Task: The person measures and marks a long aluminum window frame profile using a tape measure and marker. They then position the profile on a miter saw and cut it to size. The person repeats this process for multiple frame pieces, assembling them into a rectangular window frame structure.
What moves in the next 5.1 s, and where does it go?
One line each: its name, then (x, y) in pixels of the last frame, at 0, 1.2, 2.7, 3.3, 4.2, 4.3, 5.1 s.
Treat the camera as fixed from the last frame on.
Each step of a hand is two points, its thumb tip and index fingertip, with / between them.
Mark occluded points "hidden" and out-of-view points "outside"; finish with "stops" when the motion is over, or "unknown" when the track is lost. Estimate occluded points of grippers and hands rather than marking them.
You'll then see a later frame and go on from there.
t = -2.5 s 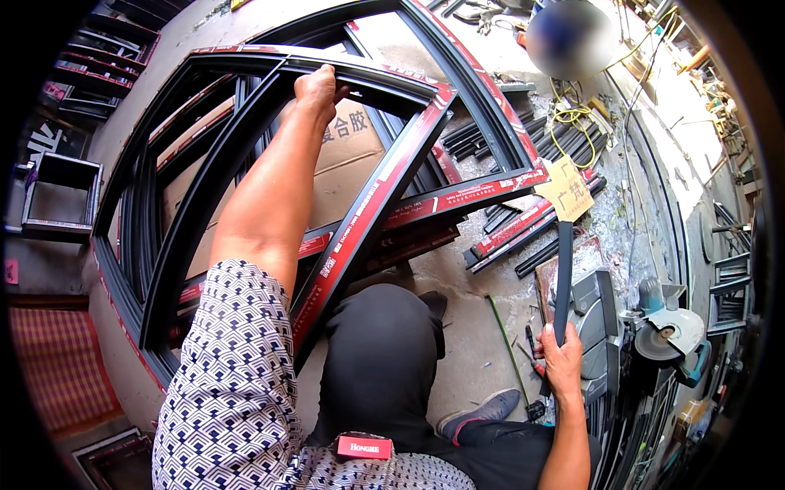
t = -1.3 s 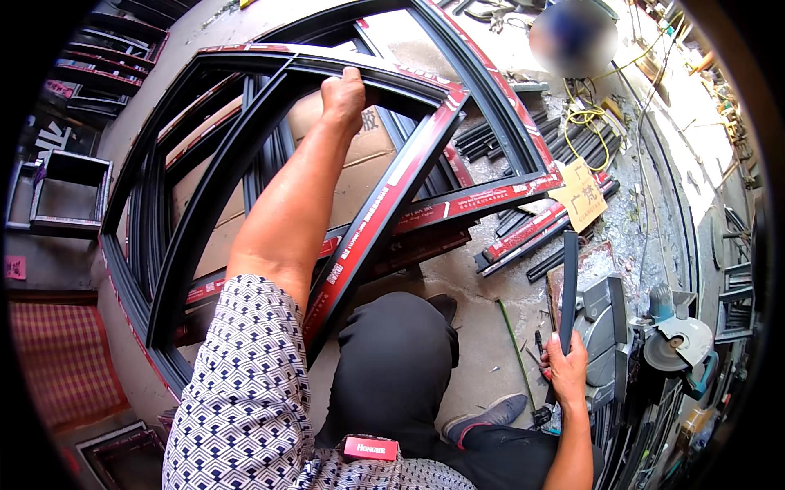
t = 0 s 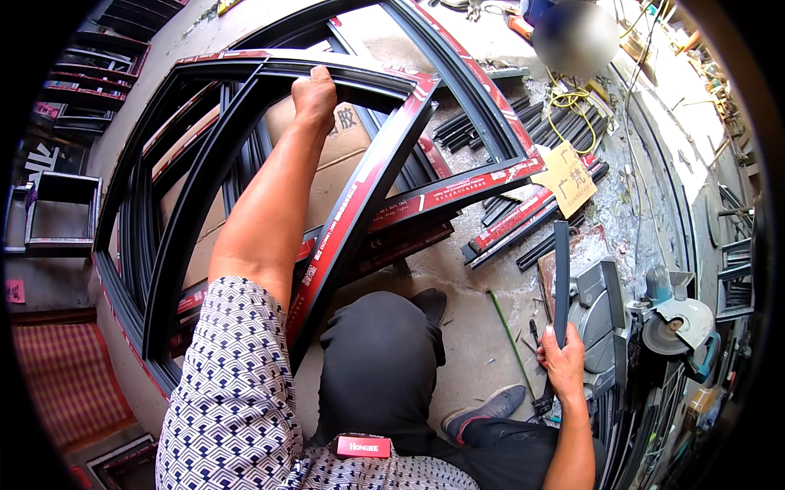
black window frame with crossbar and red tape: (231, 181) (211, 201) (182, 323) stops
short dark aluminum profile: (562, 288) (548, 287) (278, 275) (215, 360) (213, 377) (213, 376) (206, 381)
left hand: (322, 64)/(335, 72) (332, 282)/(301, 244) (359, 313)/(344, 271) (213, 374)/(221, 350) (202, 383)/(207, 360) (203, 384)/(207, 362) (223, 390)/(219, 380)
right hand: (548, 327)/(547, 333) (539, 330)/(542, 329) (328, 306)/(354, 304) (352, 318)/(365, 305) (368, 329)/(381, 308) stops

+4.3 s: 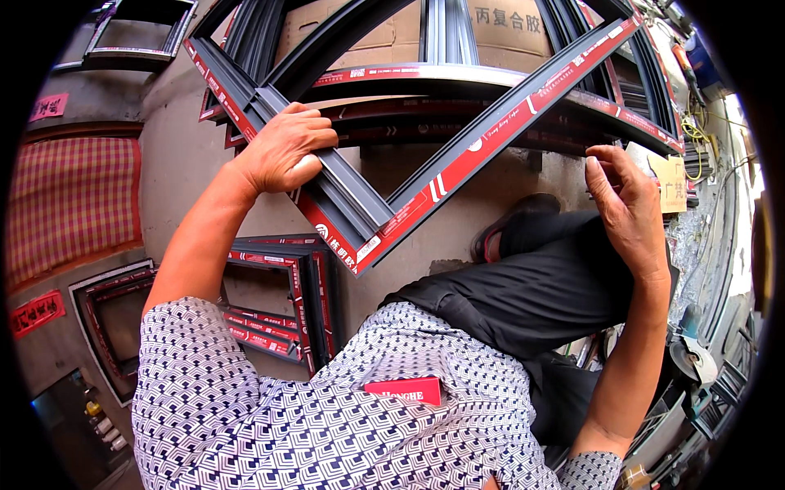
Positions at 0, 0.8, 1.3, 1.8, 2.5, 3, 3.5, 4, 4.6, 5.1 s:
black window frame with crossbar and red tape: (392, 55) (392, 55) (392, 55) (392, 55) (354, 49) (375, 57) (380, 58) (379, 34) outside outside
short dark aluminum profile: (326, 164) (320, 163) (317, 168) (315, 169) (315, 165) (319, 166) (316, 167) (315, 164) (559, 166) (697, 322)
left hand: (309, 167)/(324, 146) (340, 179)/(337, 168) (337, 181)/(328, 173) (332, 185)/(323, 177) (342, 180)/(331, 179) (339, 177)/(328, 176) (342, 176)/(327, 176) (341, 167)/(328, 168) (588, 159)/(551, 148) (679, 325)/(706, 291)
right hand: (590, 163)/(591, 157) (584, 166)/(587, 157) (587, 169)/(590, 160) (516, 174)/(519, 139) (435, 211)/(434, 174) (433, 210)/(438, 178) (432, 208)/(437, 179) (456, 209)/(463, 175) (587, 270)/(586, 253) (676, 388)/(674, 372)

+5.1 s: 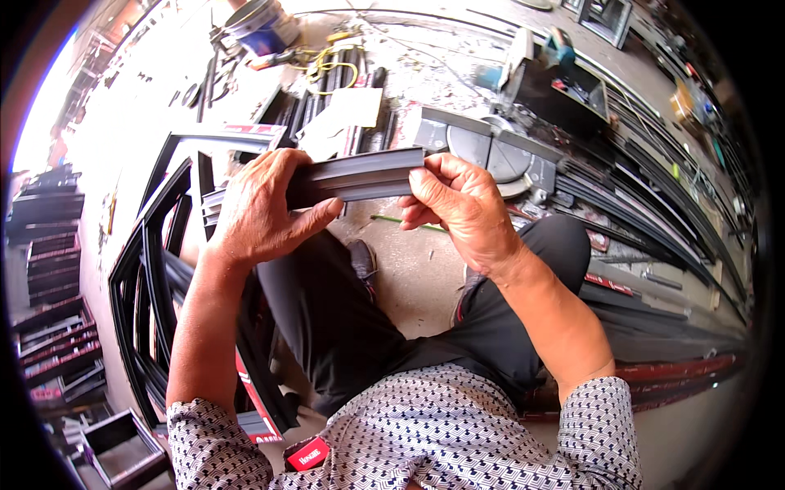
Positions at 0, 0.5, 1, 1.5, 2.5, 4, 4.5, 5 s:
short dark aluminum profile: (319, 183) (432, 144) (434, 144) (447, 139) stops
miter saw with teal handle: (525, 59) (525, 59) (525, 59) (525, 59) (525, 59) (522, 102) (514, 118) (513, 121)
left hand: (334, 202)/(306, 164) (405, 167)/(384, 139) (413, 153)/(410, 136) (423, 138)/(411, 138) (436, 128)/(411, 123) stops
right hand: (418, 173)/(407, 178) (512, 153)/(503, 161) (542, 161)/(539, 159) (551, 170)/(550, 166) (606, 51)/(605, 50) (561, 77)/(570, 71) (555, 127)/(568, 115) (554, 130)/(567, 116)

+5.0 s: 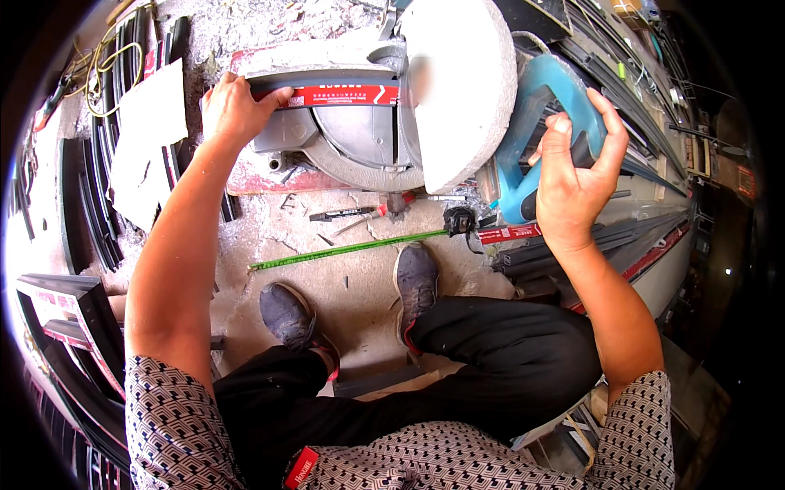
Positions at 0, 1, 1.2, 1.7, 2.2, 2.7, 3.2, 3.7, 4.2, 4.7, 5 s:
right hand: (555, 118)/(587, 93) (576, 86)/(597, 63) (575, 87)/(598, 64) (575, 87)/(597, 65) (575, 88)/(597, 65) (570, 96)/(593, 73) (568, 99)/(593, 76) (566, 99)/(591, 76) (566, 102)/(591, 79) (563, 107)/(590, 83) (562, 111)/(588, 85)

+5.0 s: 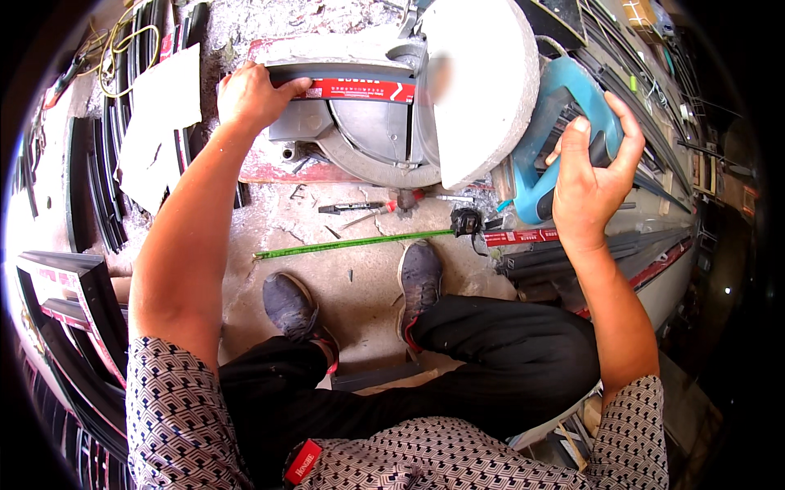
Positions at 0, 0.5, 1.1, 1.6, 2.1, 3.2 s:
right hand: (574, 119)/(601, 97) (568, 126)/(598, 103) (561, 136)/(594, 111) (558, 142)/(591, 117) (557, 145)/(588, 120) (549, 155)/(583, 128)

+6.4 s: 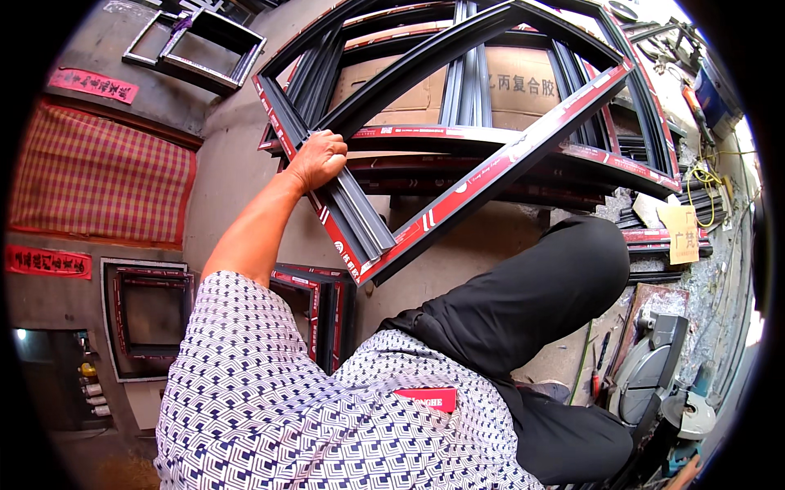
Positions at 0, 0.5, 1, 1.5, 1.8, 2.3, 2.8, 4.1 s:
black window frame with crossbar and red tape: (417, 86) (417, 86) (417, 86) (417, 86) (417, 86) (417, 86) (417, 86) (431, 60)
left hand: (341, 161)/(336, 161) (336, 156)/(335, 156) (370, 178)/(356, 187) (368, 187)/(352, 195) (368, 185)/(352, 196) (365, 187)/(349, 194) (368, 186)/(348, 190) (380, 197)/(379, 174)

